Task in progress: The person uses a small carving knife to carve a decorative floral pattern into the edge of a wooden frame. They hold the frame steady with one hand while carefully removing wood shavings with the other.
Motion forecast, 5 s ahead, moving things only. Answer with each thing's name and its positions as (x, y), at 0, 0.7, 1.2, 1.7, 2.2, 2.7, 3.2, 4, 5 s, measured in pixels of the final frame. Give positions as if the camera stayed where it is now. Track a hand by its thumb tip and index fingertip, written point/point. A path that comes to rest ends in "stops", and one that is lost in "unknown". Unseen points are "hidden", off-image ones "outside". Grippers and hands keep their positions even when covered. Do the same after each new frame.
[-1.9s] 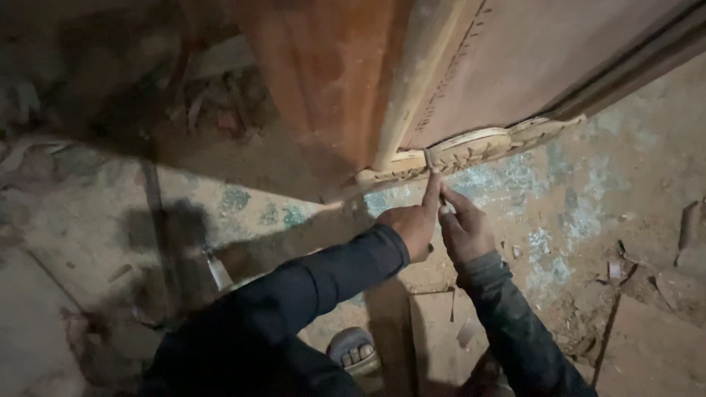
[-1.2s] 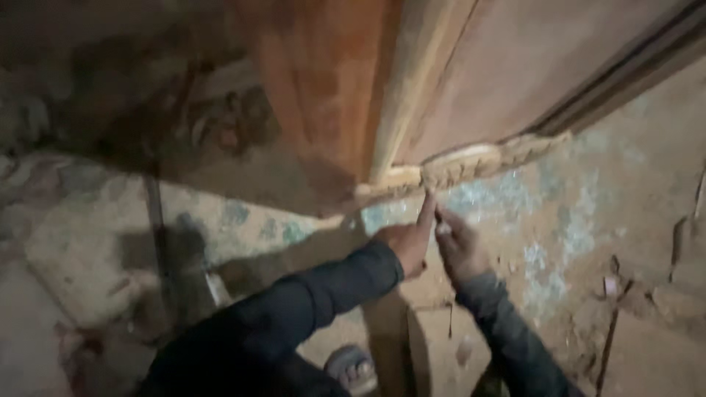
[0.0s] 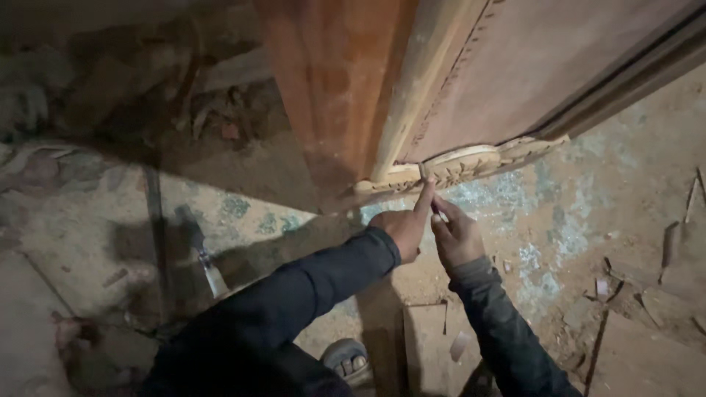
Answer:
left hand: (414, 253)/(425, 180) (410, 260)/(422, 191) (407, 239)/(425, 185) (425, 258)/(437, 186) (413, 256)/(424, 194) (415, 259)/(422, 192) (415, 261)/(423, 192) (412, 248)/(421, 183) (411, 249)/(430, 189)

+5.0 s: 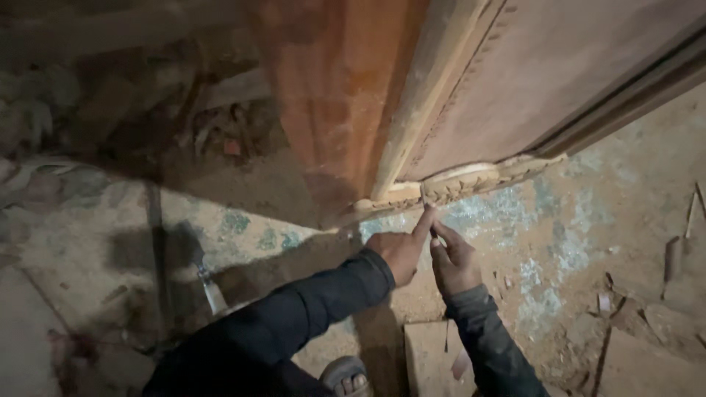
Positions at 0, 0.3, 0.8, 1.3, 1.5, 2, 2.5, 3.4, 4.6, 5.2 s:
left hand: (411, 265)/(430, 205) (407, 256)/(422, 201) (414, 267)/(423, 199) (434, 279)/(432, 205) (430, 279)/(429, 207) (437, 283)/(430, 209) (430, 279)/(428, 206) (434, 277)/(428, 202) (435, 282)/(431, 206) (428, 281)/(430, 206)

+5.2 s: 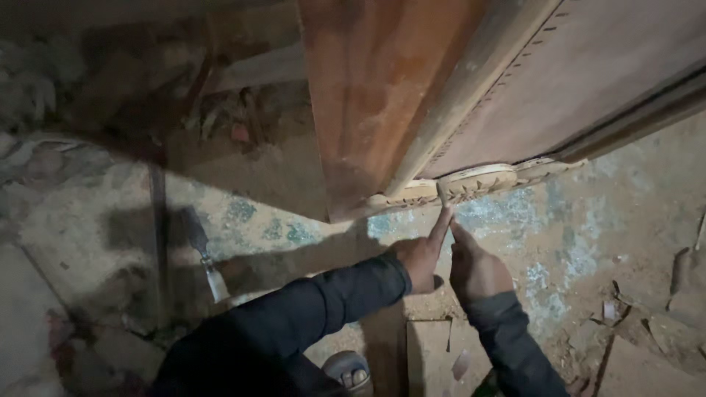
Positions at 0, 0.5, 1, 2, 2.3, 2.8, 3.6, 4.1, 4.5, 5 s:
slim metal carving tool with dark handle: (449, 216) (450, 210) (453, 215) (454, 214) (457, 208) (456, 221) (460, 208) (459, 216) (461, 220) (467, 206)
left hand: (433, 280)/(440, 204) (437, 277)/(439, 203) (436, 275)/(444, 200) (431, 274)/(446, 205) (434, 270)/(448, 199) (432, 276)/(448, 203) (435, 269)/(451, 200) (432, 271)/(452, 201) (434, 273)/(453, 200) (436, 264)/(460, 194)
right hand: (455, 246)/(454, 224) (455, 247)/(453, 222) (459, 244)/(458, 220) (460, 249)/(459, 226) (461, 241)/(460, 218) (464, 249)/(464, 226) (462, 241)/(460, 219) (466, 242)/(467, 218) stops

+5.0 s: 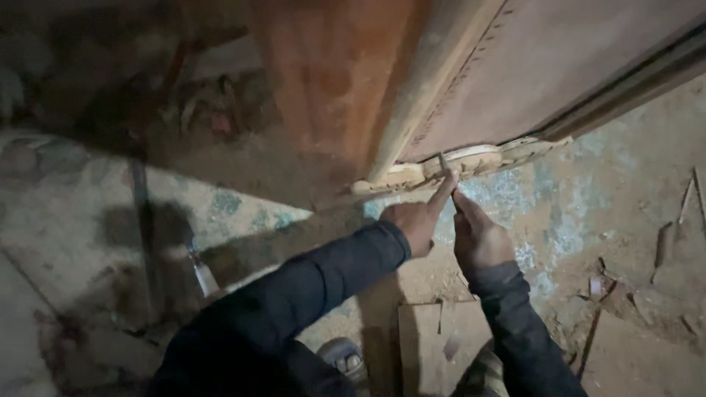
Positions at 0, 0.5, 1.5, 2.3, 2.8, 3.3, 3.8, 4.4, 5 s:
slim metal carving tool with dark handle: (455, 189) (450, 203) (446, 205) (438, 192) (443, 208) (447, 190) (447, 206) (449, 199) (455, 188)
left hand: (425, 248)/(447, 177) (430, 258)/(442, 181) (436, 261)/(434, 181) (433, 258)/(429, 181) (426, 258)/(432, 182) (427, 254)/(436, 183) (432, 258)/(437, 181) (424, 254)/(438, 181) (431, 248)/(449, 176)
right hand: (456, 222)/(457, 201) (456, 226)/(455, 204) (451, 227)/(451, 204) (444, 227)/(445, 203) (445, 235)/(447, 207) (450, 226)/(448, 202) (454, 233)/(453, 207) (453, 226)/(453, 203) (458, 222)/(458, 200)

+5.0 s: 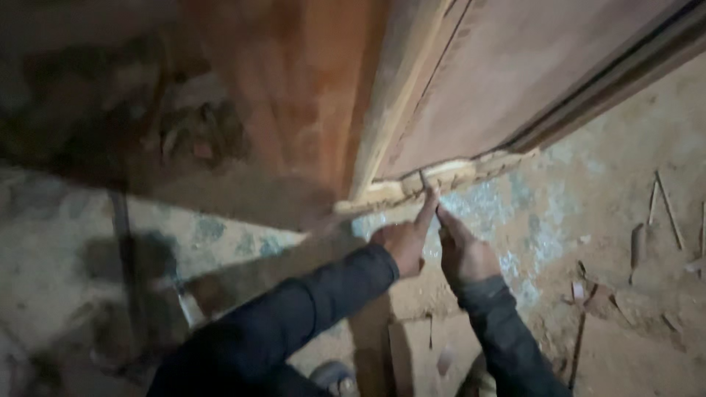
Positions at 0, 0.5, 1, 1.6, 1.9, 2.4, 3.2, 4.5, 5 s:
slim metal carving tool with dark handle: (436, 203) (435, 216) (435, 203) (439, 212) (436, 211) (430, 206) (431, 214) (438, 210) (458, 202)
left hand: (417, 263)/(430, 191) (417, 267)/(425, 195) (419, 266)/(431, 194) (421, 265)/(428, 193) (424, 270)/(421, 193) (424, 269)/(415, 192) (422, 268)/(417, 193) (416, 260)/(431, 194) (416, 247)/(401, 175)
right hand: (441, 236)/(439, 214) (443, 239)/(442, 215) (442, 238)/(439, 216) (446, 235)/(443, 214) (442, 238)/(440, 216) (436, 239)/(433, 213) (438, 239)/(436, 216) (444, 236)/(443, 214) (460, 224)/(462, 203)

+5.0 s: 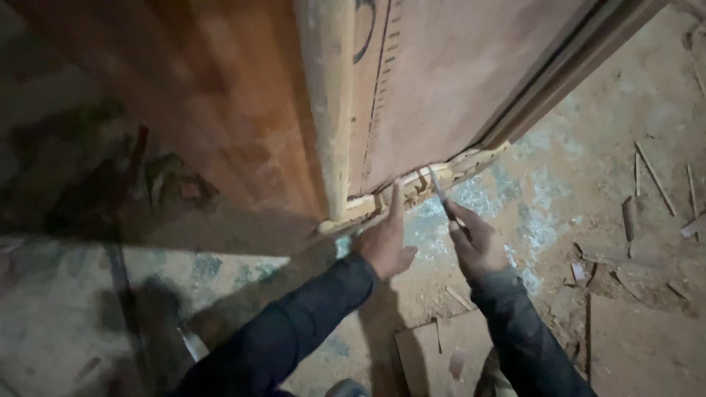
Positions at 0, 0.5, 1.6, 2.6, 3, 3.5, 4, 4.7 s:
slim metal carving tool with dark handle: (446, 203) (465, 194) (463, 242) (412, 203) (408, 212) (410, 205) (411, 211) (413, 205)
left hand: (411, 253)/(386, 185) (400, 248)/(374, 189) (392, 221)/(397, 170) (393, 248)/(403, 195) (393, 258)/(397, 201) (393, 239)/(403, 198) (391, 236)/(416, 192) (395, 229)/(415, 190)
right hand: (451, 225)/(450, 204) (466, 228)/(472, 201) (474, 268)/(469, 244) (426, 228)/(418, 206) (421, 232)/(413, 211) stops

